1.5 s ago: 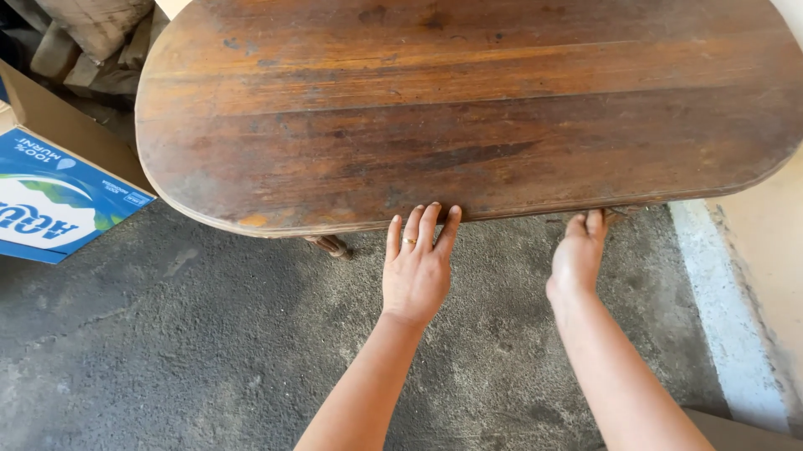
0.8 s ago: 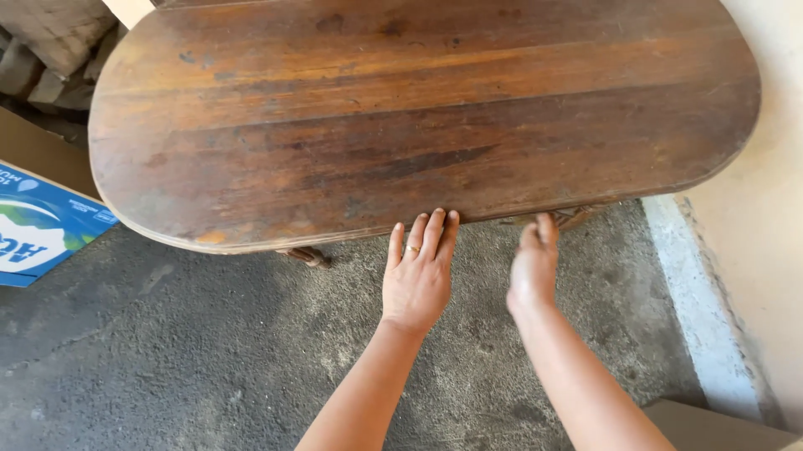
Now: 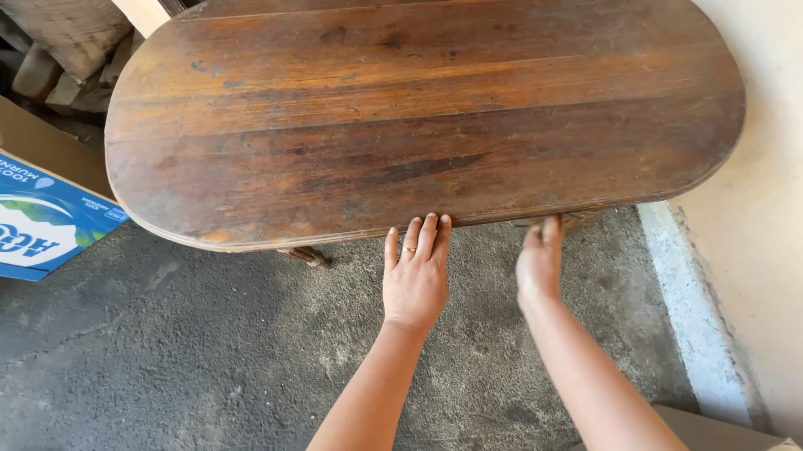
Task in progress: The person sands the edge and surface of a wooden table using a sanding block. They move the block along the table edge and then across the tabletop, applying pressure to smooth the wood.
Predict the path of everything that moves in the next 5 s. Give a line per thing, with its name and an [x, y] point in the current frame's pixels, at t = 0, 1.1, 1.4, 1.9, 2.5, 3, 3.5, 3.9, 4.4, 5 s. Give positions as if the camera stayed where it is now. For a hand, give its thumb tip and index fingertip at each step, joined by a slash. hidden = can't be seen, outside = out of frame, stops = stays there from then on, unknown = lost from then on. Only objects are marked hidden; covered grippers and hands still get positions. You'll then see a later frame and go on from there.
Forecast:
brown square sanding pad: [547, 220] [503, 222] [559, 215] [584, 210] [640, 195] [669, 184] [685, 175] outside hidden outside
left hand: [435, 258]/[442, 215] [443, 255]/[444, 212] [446, 255]/[450, 212] [454, 253]/[456, 210] [550, 228]/[552, 184] [557, 226]/[557, 181] [576, 218]/[565, 168] [615, 109]/[586, 85] outside outside
right hand: [531, 225]/[550, 211] [494, 232]/[506, 213] [550, 222]/[560, 208] [585, 217]/[586, 203] [650, 197]/[642, 188] [689, 180]/[675, 177] [710, 170]/[695, 182] outside unknown

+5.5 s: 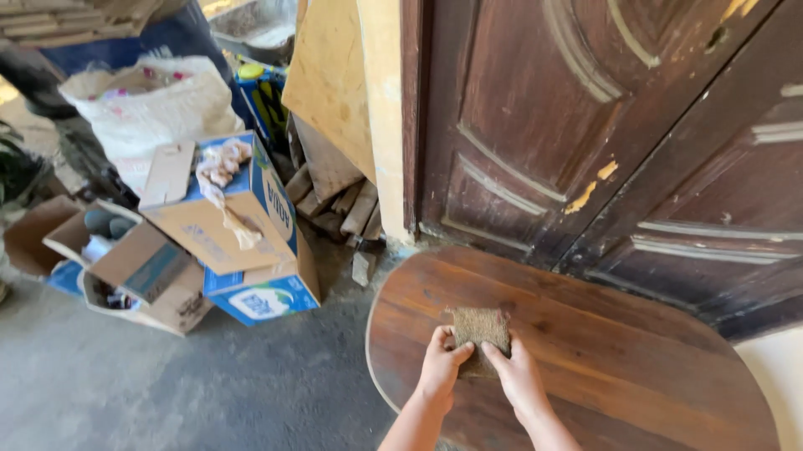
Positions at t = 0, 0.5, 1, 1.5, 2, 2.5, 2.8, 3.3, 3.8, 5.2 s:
brown square sanding pad: [479, 335] [416, 303] [440, 321] [531, 308] [484, 313] [583, 299] [553, 280] [438, 312] [514, 242] [413, 233]
left hand: [469, 343]/[462, 332] [407, 305]/[407, 295] [436, 313]/[436, 305] [487, 310]/[485, 300] [477, 320]/[477, 314] [474, 327]/[476, 321] [467, 327]/[469, 322] [445, 318]/[445, 313] [450, 314]/[449, 308] [412, 329]/[411, 321]
right hand: [486, 341]/[489, 328] [419, 306]/[425, 298] [448, 322]/[448, 310] [538, 313]/[541, 307] [478, 330]/[477, 325] [569, 304]/[584, 293] [543, 289]/[554, 272] [449, 329]/[446, 329] [506, 247]/[511, 235] [412, 247]/[405, 234]

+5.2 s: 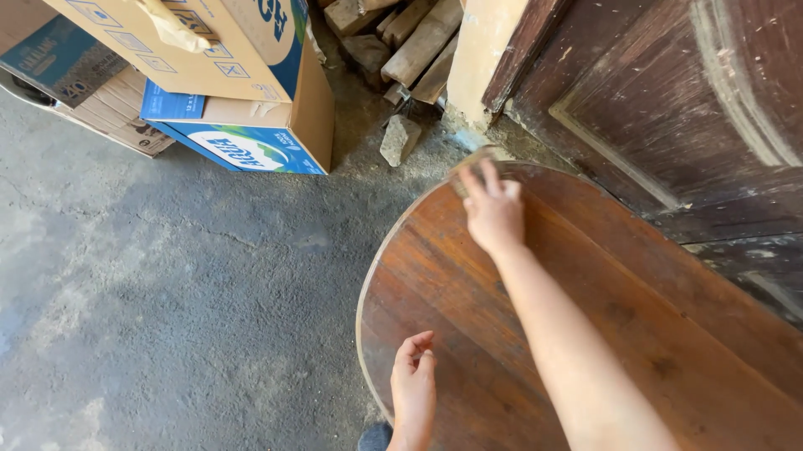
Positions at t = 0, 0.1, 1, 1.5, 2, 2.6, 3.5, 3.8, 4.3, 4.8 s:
brown square sanding pad: [478, 173] [424, 199] [483, 180] [381, 319] outside [478, 384] [626, 431] [534, 364] [417, 375] [456, 323]
left hand: [430, 353]/[431, 335] [421, 356]/[421, 337] [399, 366]/[403, 346] [384, 404]/[390, 383] outside/[416, 443] outside outside/[394, 435] outside/[398, 432] [394, 440]/[404, 418] [387, 438]/[395, 417]
right hand: [469, 200]/[462, 171] [432, 230]/[414, 205] [477, 204]/[472, 172] [395, 340]/[358, 336] outside [471, 415]/[475, 385] [599, 434]/[622, 415] [518, 385]/[522, 350] [415, 402]/[399, 380] [445, 347]/[441, 316]

